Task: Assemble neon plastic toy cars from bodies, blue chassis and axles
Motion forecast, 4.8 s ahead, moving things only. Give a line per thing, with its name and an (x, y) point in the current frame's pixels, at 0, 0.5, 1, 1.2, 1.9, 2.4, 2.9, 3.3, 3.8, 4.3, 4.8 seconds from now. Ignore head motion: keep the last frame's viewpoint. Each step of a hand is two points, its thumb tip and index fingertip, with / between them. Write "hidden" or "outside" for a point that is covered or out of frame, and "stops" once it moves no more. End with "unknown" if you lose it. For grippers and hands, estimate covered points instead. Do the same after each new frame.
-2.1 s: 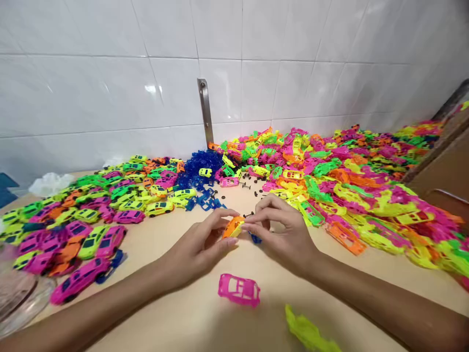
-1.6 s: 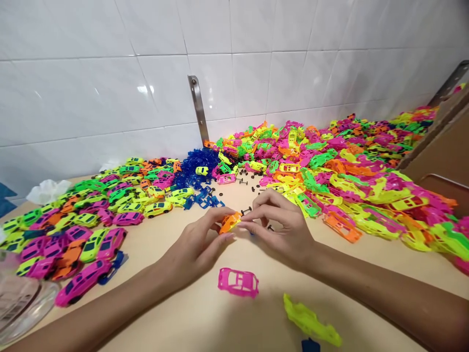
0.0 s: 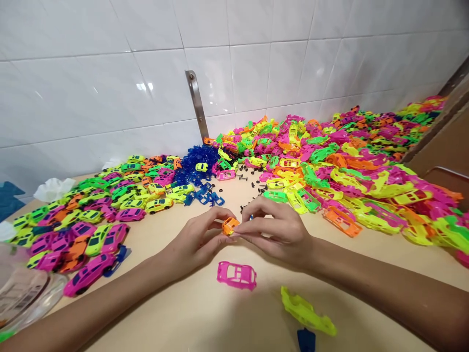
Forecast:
left hand: (231, 236)/(236, 225) (232, 235)/(235, 223) (231, 235)/(242, 216) (231, 236)/(243, 217) (230, 238)/(246, 223) (225, 238)/(246, 226) (226, 235)/(247, 223) (227, 236)/(247, 230) (230, 237)/(249, 228) (229, 235)/(249, 231) (233, 231)/(246, 215)
right hand: (240, 236)/(235, 234) (241, 232)/(235, 232) (242, 232)/(232, 233) (241, 233)/(233, 232) (237, 236)/(233, 222) (235, 246)/(235, 234) (234, 242)/(232, 229) (234, 243)/(234, 231) (230, 247)/(235, 231) (230, 247)/(232, 230) (234, 228)/(236, 216)

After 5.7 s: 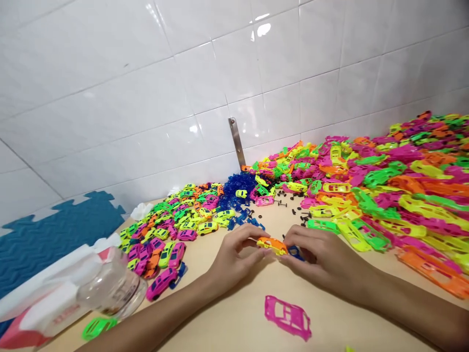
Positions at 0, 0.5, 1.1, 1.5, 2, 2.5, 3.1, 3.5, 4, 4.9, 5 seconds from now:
orange toy car body: (272, 243) (276, 250) (272, 250) (272, 241) (273, 243) (274, 248) (279, 256) (282, 265) (279, 262) (276, 257) (276, 257)
neon yellow car chassis: (272, 248) (273, 253) (272, 254) (276, 248) (277, 248) (279, 253) (281, 261) hidden hidden hidden hidden
left hand: (271, 252)/(271, 240) (263, 253)/(274, 249) (263, 252)/(271, 251) (263, 243)/(270, 242) (264, 246)/(270, 240) (269, 252)/(274, 247) (272, 259)/(278, 256) (275, 266)/(282, 261) (273, 264)/(280, 262) stops
right hand: (284, 257)/(288, 257) (287, 258)/(287, 254) (284, 260)/(285, 256) (286, 257)/(291, 254) (287, 257)/(290, 250) (288, 266)/(298, 265) (292, 271)/(307, 277) (292, 286)/(315, 288) (294, 279)/(311, 284) (292, 273)/(295, 273) (291, 273)/(296, 275)

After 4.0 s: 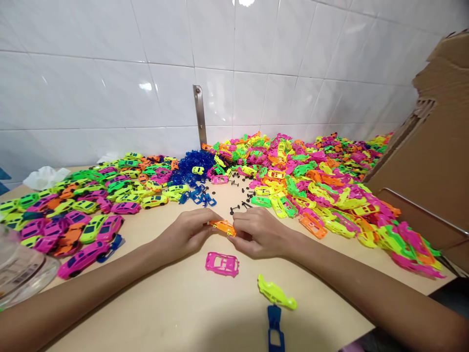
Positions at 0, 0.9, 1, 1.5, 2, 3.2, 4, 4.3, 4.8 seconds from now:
orange toy car body: (224, 227) (222, 223) (221, 223) (221, 218) (205, 206) (208, 209) (218, 222) stops
neon yellow car chassis: hidden hidden hidden (222, 222) (207, 207) (212, 207) (223, 221) stops
left hand: (218, 228)/(224, 227) (220, 225)/(223, 224) (219, 225)/(223, 226) (221, 222)/(222, 220) (215, 207)/(214, 210) (219, 216)/(208, 215) (224, 236)/(219, 230) (225, 239)/(215, 233) (226, 237)/(214, 233)
right hand: (233, 239)/(245, 241) (232, 234)/(235, 235) (232, 234)/(235, 236) (230, 230)/(238, 232) (228, 225)/(229, 225) (232, 200)/(234, 199) (223, 229)/(222, 216) (224, 232)/(223, 219) (230, 229)/(224, 220)

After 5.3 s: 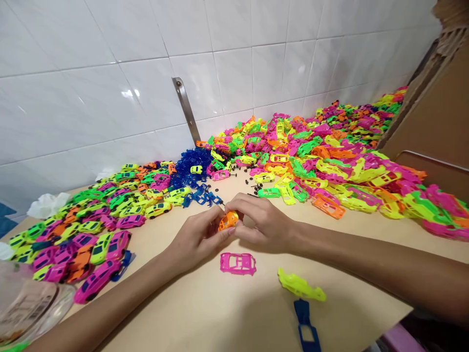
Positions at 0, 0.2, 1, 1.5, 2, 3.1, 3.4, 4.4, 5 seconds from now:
orange toy car body: (228, 220) (228, 220) (230, 222) (228, 221) (229, 224) (228, 226) (227, 225) (228, 228) (212, 203)
neon yellow car chassis: hidden hidden hidden hidden (236, 232) (231, 228) (227, 226) (228, 229) (216, 211)
left hand: (232, 229)/(223, 230) (231, 228)/(222, 230) (235, 233)/(222, 232) (232, 228)/(222, 229) (231, 230)/(223, 233) (234, 238)/(222, 232) (233, 235)/(221, 232) (226, 234)/(222, 235) (212, 200)/(213, 212)
right hand: (234, 225)/(225, 218) (235, 225)/(227, 218) (241, 225)/(230, 218) (234, 223)/(225, 217) (240, 228)/(224, 223) (240, 228)/(228, 223) (238, 227)/(225, 222) (237, 227)/(231, 222) (235, 215)/(227, 207)

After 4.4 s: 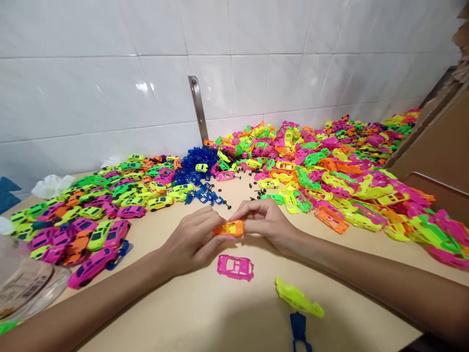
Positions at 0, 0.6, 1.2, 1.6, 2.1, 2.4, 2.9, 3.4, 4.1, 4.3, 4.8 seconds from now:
orange toy car body: (229, 229) (216, 202) (226, 208) (229, 214) (215, 208) (209, 195) (210, 201) (218, 203) (229, 217) (226, 216) (222, 213)
neon yellow car chassis: (234, 229) (229, 211) (227, 218) (232, 227) (218, 257) (250, 195) (257, 186) stops
dark blue car window insert: hidden hidden hidden hidden (259, 209) (258, 208) (256, 207) (236, 206) (231, 221) (231, 219) hidden
pink toy car body: (235, 267) (235, 267) (235, 267) (235, 267) (234, 278) (234, 295) stops
left hand: (227, 234)/(223, 235) (216, 198)/(215, 210) (225, 206)/(224, 221) (228, 209)/(225, 228) (217, 199)/(224, 215) (211, 191)/(212, 201) (212, 192)/(213, 211) (219, 199)/(225, 211) (230, 213)/(244, 214) (226, 209)/(237, 206) (222, 202)/(228, 213)
right hand: (239, 229)/(233, 223) (238, 216)/(230, 207) (233, 212)/(233, 217) (232, 234)/(226, 235) (224, 258)/(214, 263) (247, 199)/(239, 196) (250, 215)/(251, 210) (244, 199)/(246, 199) (236, 209)/(238, 210) (234, 212)/(233, 209) (244, 220)/(225, 219)

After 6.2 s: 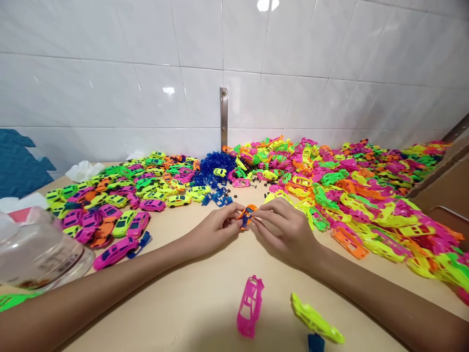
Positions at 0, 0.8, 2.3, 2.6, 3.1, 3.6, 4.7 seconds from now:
orange toy car body: (248, 215) (247, 220) (245, 220) (245, 217) (243, 216) (245, 226) (220, 192)
dark blue car window insert: (246, 219) (248, 222) (245, 219) (246, 216) (244, 215) (247, 225) (221, 190)
left hand: (246, 221)/(252, 219) (249, 229)/(252, 223) (245, 221)/(249, 220) (246, 219)/(249, 219) (242, 216)/(244, 219) (246, 224)/(250, 227) (224, 195)/(225, 197)
right hand: (258, 223)/(251, 217) (260, 220)/(259, 217) (258, 226)/(252, 221) (258, 225)/(253, 222) (259, 222)/(253, 209) (254, 225)/(257, 229) (260, 206)/(257, 202)

